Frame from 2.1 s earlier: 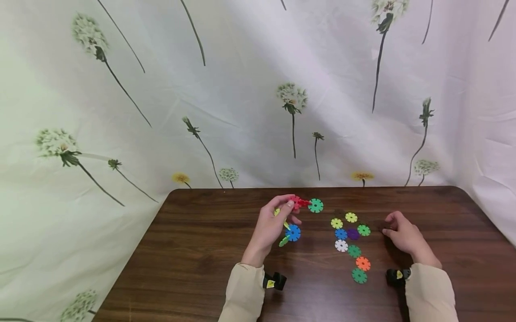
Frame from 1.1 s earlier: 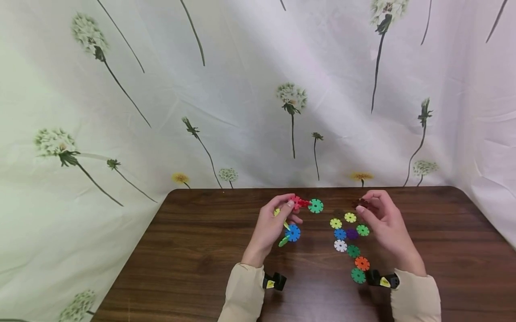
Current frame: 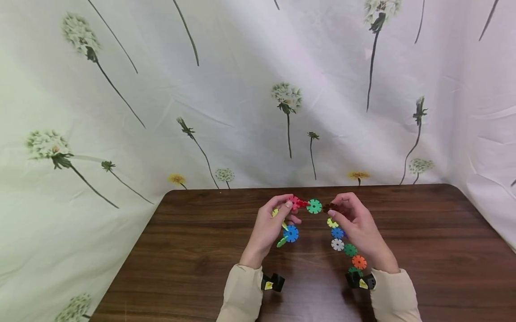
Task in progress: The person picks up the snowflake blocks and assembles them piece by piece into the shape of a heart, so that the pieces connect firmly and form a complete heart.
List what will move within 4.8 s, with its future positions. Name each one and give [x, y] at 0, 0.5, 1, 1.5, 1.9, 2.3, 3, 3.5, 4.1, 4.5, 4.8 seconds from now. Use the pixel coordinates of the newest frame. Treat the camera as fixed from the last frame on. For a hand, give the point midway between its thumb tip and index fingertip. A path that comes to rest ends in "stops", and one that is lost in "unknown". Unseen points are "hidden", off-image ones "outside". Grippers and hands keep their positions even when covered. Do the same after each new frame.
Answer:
brown snowflake block: [328, 207] [327, 207] [325, 209] [319, 211] stops
left hand: [283, 200] [286, 200] [291, 207] [291, 212] [291, 212] [290, 211] [289, 205] stops
right hand: [321, 208] [320, 207] [316, 210] [310, 212] [308, 214] [305, 213] [309, 211] [324, 204] [365, 205] [357, 212] [350, 217]

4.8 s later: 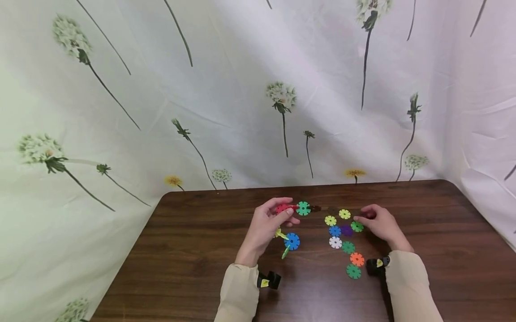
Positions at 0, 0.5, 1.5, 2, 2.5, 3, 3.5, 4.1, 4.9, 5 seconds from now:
brown snowflake block: [361, 214] [360, 215] [364, 213] [365, 200] [348, 196] [328, 201] [323, 202] [320, 202] [316, 203] [315, 203]
right hand: [347, 215] [347, 217] [354, 212] [357, 199] [338, 195] [321, 201] [315, 202] [314, 202] [309, 202] [309, 202]

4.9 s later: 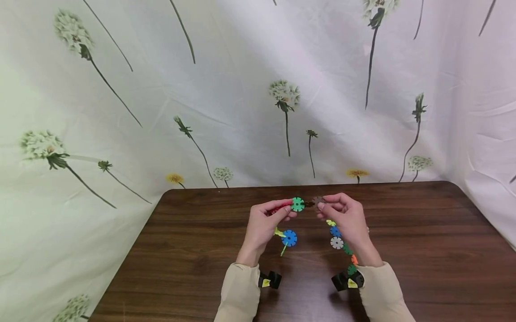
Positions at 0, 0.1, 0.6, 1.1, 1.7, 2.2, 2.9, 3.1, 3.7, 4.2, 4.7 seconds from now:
right hand: [311, 202] [311, 202] [308, 200] [307, 203] [306, 203] [303, 202] [309, 200] [314, 199] [353, 203] [352, 229] [354, 232]

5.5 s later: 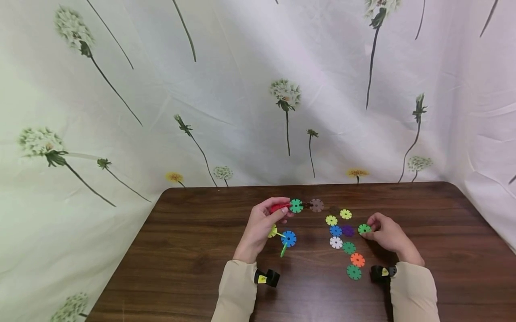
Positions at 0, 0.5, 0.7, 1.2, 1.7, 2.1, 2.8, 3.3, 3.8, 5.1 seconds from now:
multicolored snowflake block assembly: [285, 216] [280, 230] [280, 233] [281, 234] [282, 236] [283, 237] [281, 241] stops
brown snowflake block: [307, 206] [300, 219] [300, 223] [302, 225] [303, 227] [304, 228] [303, 235] stops
brown snowflake block: [317, 205] [309, 219] [308, 223] [309, 225] [310, 227] [311, 228] [309, 237] [308, 238] stops
light green snowflake block: [364, 230] [350, 217] [331, 224] [322, 227] [321, 226] [321, 227] [319, 235] [318, 236] stops
left hand: [279, 205] [274, 221] [275, 223] [277, 225] [278, 227] [280, 228] [278, 232] [276, 234] [276, 235] [293, 242]
right hand: [356, 230] [340, 219] [321, 223] [312, 228] [312, 229] [312, 230] [310, 237] [309, 237] [307, 239] [305, 239]

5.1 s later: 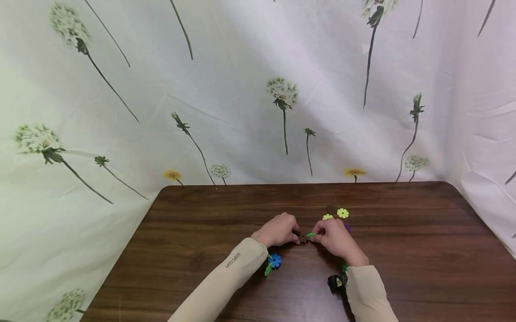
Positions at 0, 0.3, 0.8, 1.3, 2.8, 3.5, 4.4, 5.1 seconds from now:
brown snowflake block: [298, 234] [298, 234] [298, 234] [296, 234] [300, 229] [293, 219] stops
brown snowflake block: [303, 239] [303, 239] [303, 239] [302, 236] [306, 231] [299, 219] stops
light green snowflake block: [310, 236] [310, 235] [310, 235] [311, 234] [315, 227] [305, 213] stops
dark green snowflake block: hidden hidden hidden hidden [347, 241] [308, 252] [298, 266] [298, 266]
left hand: [289, 240] [290, 239] [290, 239] [278, 228] [267, 256] [272, 251] [280, 247] [283, 247]
right hand: [302, 238] [301, 237] [301, 238] [303, 233] [336, 241] [297, 249] [290, 263] [287, 263]

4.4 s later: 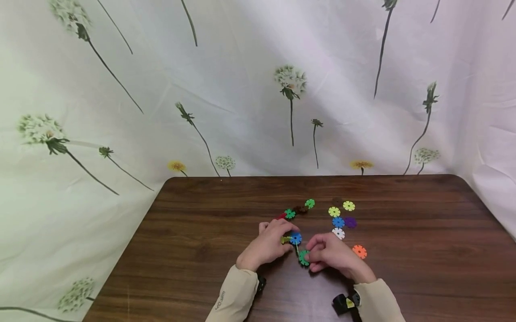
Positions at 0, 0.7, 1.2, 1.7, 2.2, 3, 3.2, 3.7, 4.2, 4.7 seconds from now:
multicolored snowflake block assembly: [285, 224] [285, 225] [282, 225] [279, 225] [273, 227] [272, 225] [275, 227] [276, 229] stops
brown snowflake block: [298, 210] [297, 211] [292, 210] [286, 210] [273, 215] stops
brown snowflake block: [303, 210] [302, 210] [297, 209] [291, 207] [276, 211] [272, 208] [272, 207] [275, 207] stops
light green snowflake block: [310, 204] [309, 204] [302, 202] [295, 200] [276, 202] [272, 199] [272, 198] [275, 199] stops
dark green snowflake block: [304, 258] [303, 258] [304, 254] [304, 252] [303, 252] [302, 253] [303, 255] [299, 261] [296, 262] [295, 266]
left hand: [286, 239] [288, 239] [287, 237] [287, 235] [288, 241] [287, 243] [286, 240] [284, 242] [281, 246] [283, 249]
right hand: [295, 255] [293, 255] [296, 250] [296, 249] [295, 250] [294, 250] [294, 248] [332, 236] [347, 251] [348, 250]

